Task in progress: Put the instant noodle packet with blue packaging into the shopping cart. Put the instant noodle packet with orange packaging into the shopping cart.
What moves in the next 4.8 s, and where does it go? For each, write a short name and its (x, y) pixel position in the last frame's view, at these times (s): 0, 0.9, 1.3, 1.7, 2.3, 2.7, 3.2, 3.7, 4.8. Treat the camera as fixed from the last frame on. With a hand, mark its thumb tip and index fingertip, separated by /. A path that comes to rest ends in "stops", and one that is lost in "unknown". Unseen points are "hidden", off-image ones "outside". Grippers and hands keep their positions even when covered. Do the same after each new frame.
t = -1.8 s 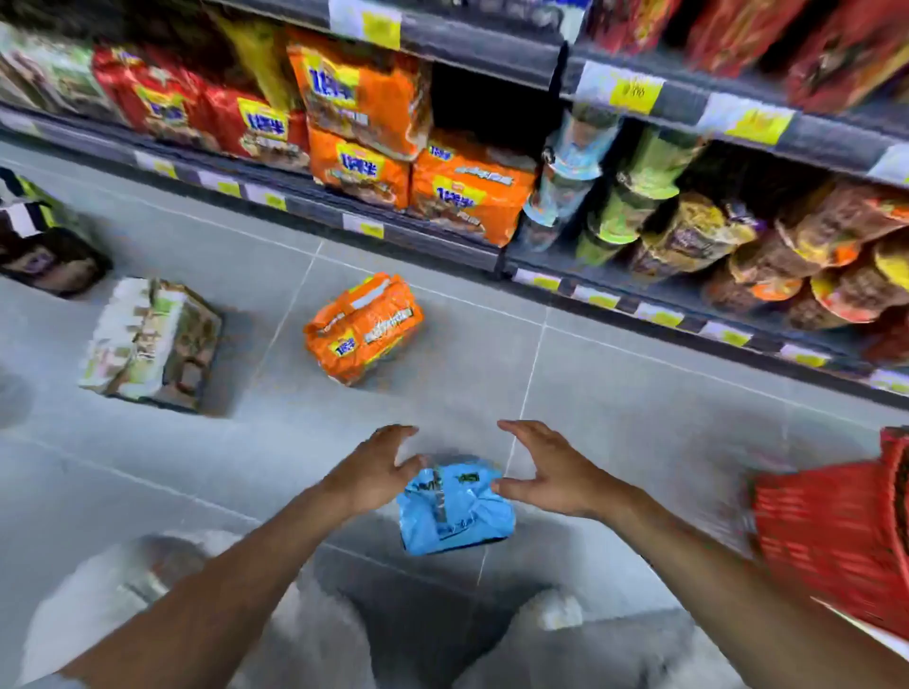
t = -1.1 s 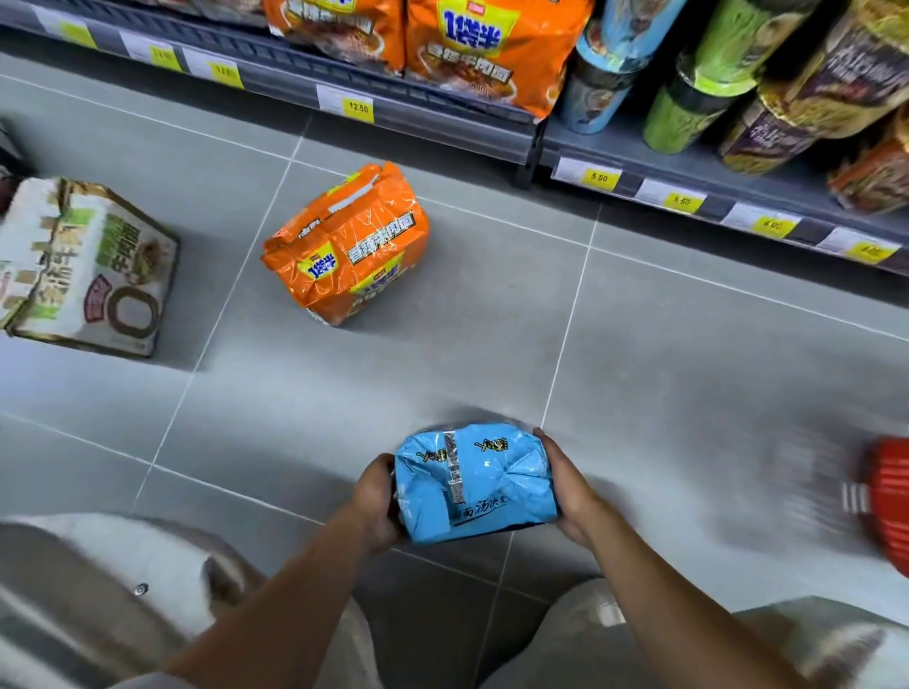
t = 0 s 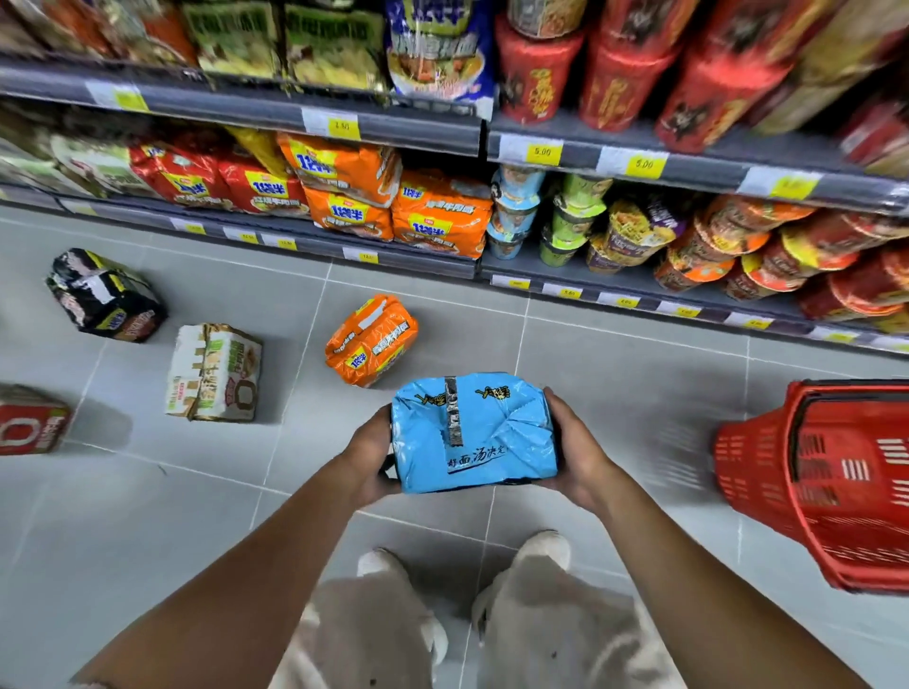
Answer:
blue instant noodle packet: (473, 432) (872, 422) outside outside (806, 472) (795, 468) (833, 474) (825, 475) (825, 475)
left hand: (410, 397)/(422, 417) (848, 333)/(843, 371) outside outside (823, 420)/(770, 421) (813, 429)/(788, 439) (868, 436)/(824, 444) outside (790, 335)/(782, 286)
right hand: (545, 391)/(504, 409) outside outside outside (902, 516)/(843, 505) (856, 509)/(817, 509) outside/(878, 521) outside (850, 356)/(869, 338)

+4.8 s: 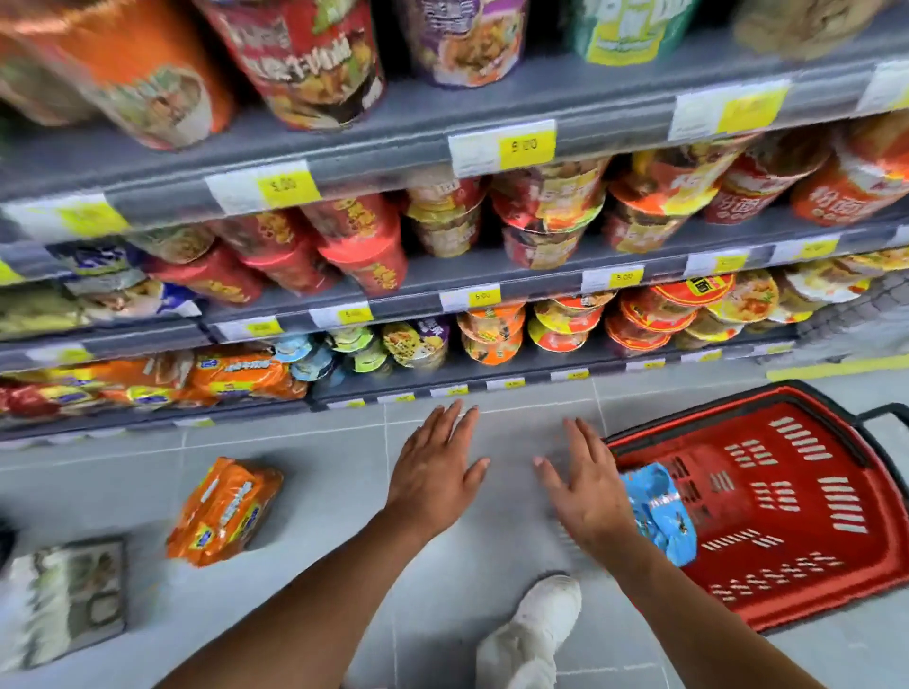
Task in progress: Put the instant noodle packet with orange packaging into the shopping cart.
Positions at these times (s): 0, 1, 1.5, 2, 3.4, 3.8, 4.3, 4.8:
orange instant noodle packet: (223, 511) (223, 511) (223, 511) (220, 512) (77, 591) outside (137, 599) (395, 547)
left hand: (482, 454)/(471, 403) (11, 643)/(1, 608) (96, 569)/(96, 557) (174, 529)/(163, 542) outside/(8, 624) outside (50, 619)/(58, 597) (345, 534)/(346, 517)
right hand: (535, 458)/(567, 422) (53, 564)/(85, 504) (162, 504)/(182, 467) (204, 485)/(232, 453) (16, 574)/(89, 547) outside/(27, 596) (125, 582)/(173, 552) (427, 545)/(446, 532)

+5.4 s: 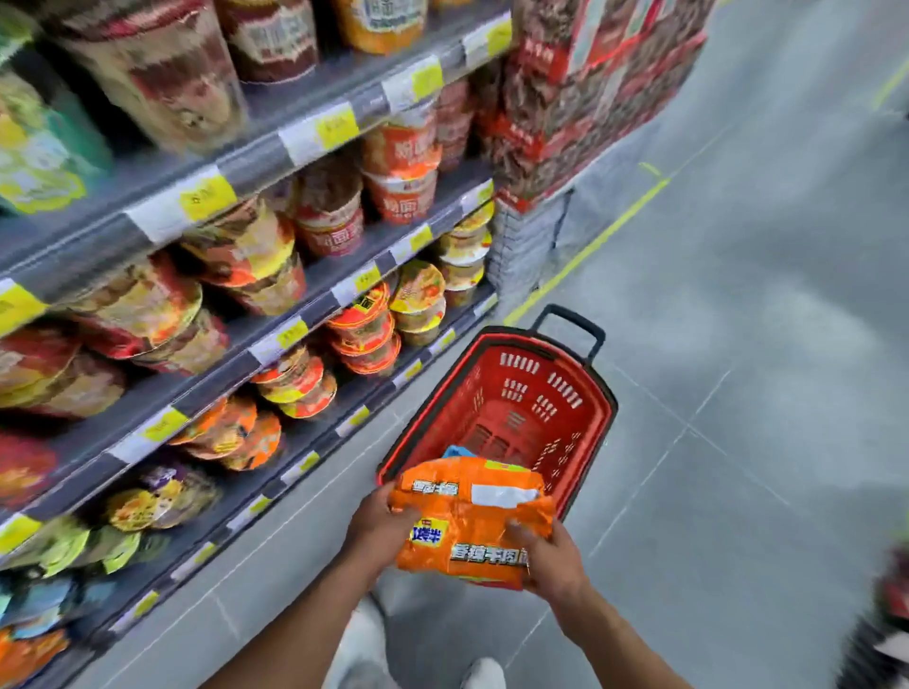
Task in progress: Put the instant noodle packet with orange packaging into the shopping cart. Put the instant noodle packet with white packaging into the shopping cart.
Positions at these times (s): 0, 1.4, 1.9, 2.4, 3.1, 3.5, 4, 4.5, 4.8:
orange instant noodle packet: (470, 520) (511, 437) stops
left hand: (424, 503)/(420, 491) (486, 415)/(481, 399) (501, 412)/(496, 387) (433, 445)/(408, 411) (135, 666)/(84, 643) outside outside outside outside
right hand: (506, 521)/(512, 511) (527, 445)/(532, 447) (520, 419)/(540, 413) (451, 443)/(486, 409) (190, 622)/(233, 532) outside outside outside outside

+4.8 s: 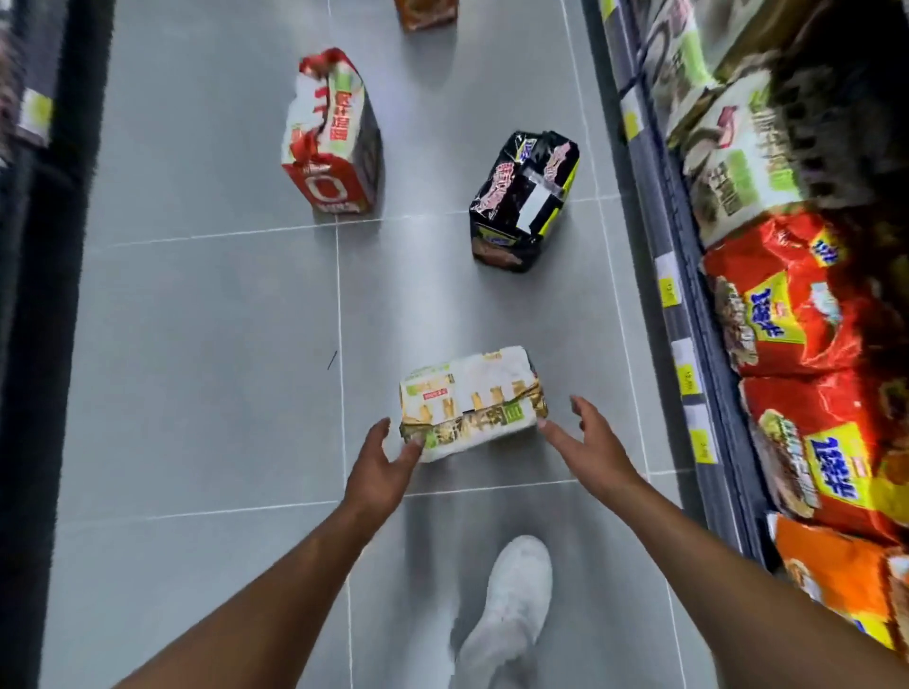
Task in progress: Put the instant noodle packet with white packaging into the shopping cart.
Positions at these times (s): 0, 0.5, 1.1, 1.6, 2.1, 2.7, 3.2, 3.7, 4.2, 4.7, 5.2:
white instant noodle packet: (472, 402) (470, 408) (499, 405) (517, 416) (569, 573) outside outside hidden outside outside outside
left hand: (420, 432)/(388, 415) (414, 393)/(425, 403) (440, 362)/(449, 377) (482, 368)/(468, 354) (579, 561)/(564, 533) outside unknown
right hand: (533, 419)/(568, 394) (505, 368)/(505, 374) (554, 376)/(548, 381) (590, 432)/(603, 418) outside/(679, 656) outside unknown

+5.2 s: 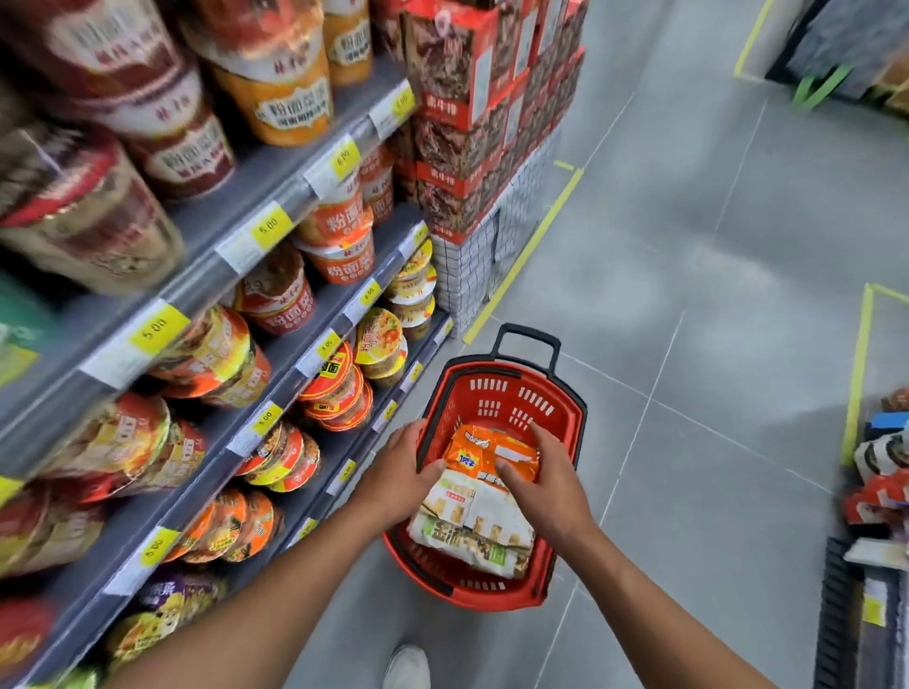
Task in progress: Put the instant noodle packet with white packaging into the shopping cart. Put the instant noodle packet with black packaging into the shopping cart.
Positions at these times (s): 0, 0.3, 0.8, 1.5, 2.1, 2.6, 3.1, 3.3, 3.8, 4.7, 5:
left hand: (445, 457)/(421, 416) (404, 483)/(352, 380) unknown
right hand: (495, 456)/(530, 419) (458, 522)/(497, 366) unknown

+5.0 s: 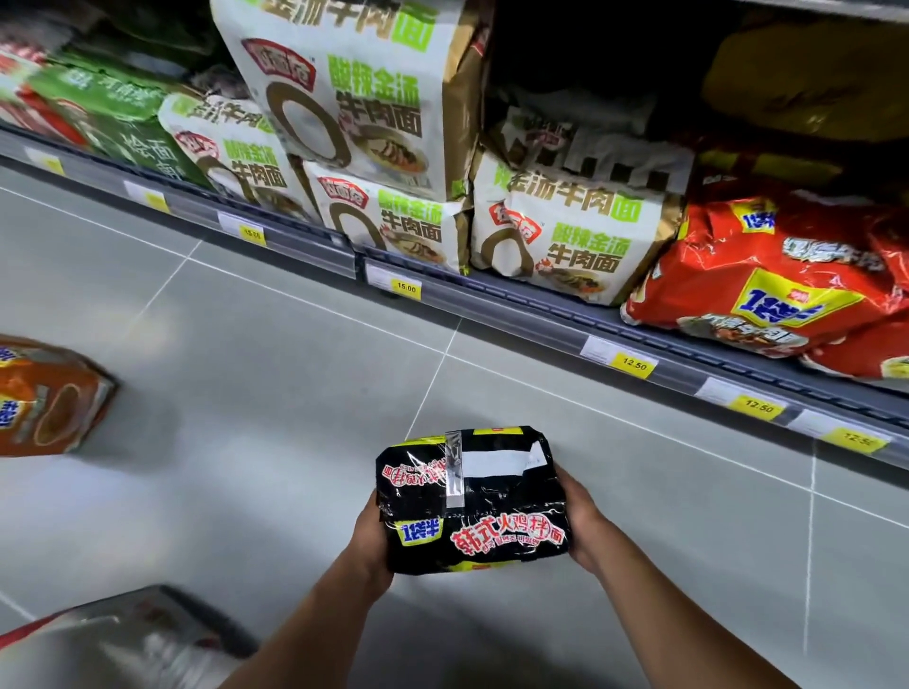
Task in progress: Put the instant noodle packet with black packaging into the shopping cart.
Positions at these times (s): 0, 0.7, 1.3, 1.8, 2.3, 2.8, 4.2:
black instant noodle packet: (472, 500) (549, 588) hidden hidden hidden hidden hidden
left hand: (399, 488)/(431, 496) (341, 535)/(439, 577) unknown
right hand: (543, 456)/(514, 473) (741, 536)/(668, 571) unknown

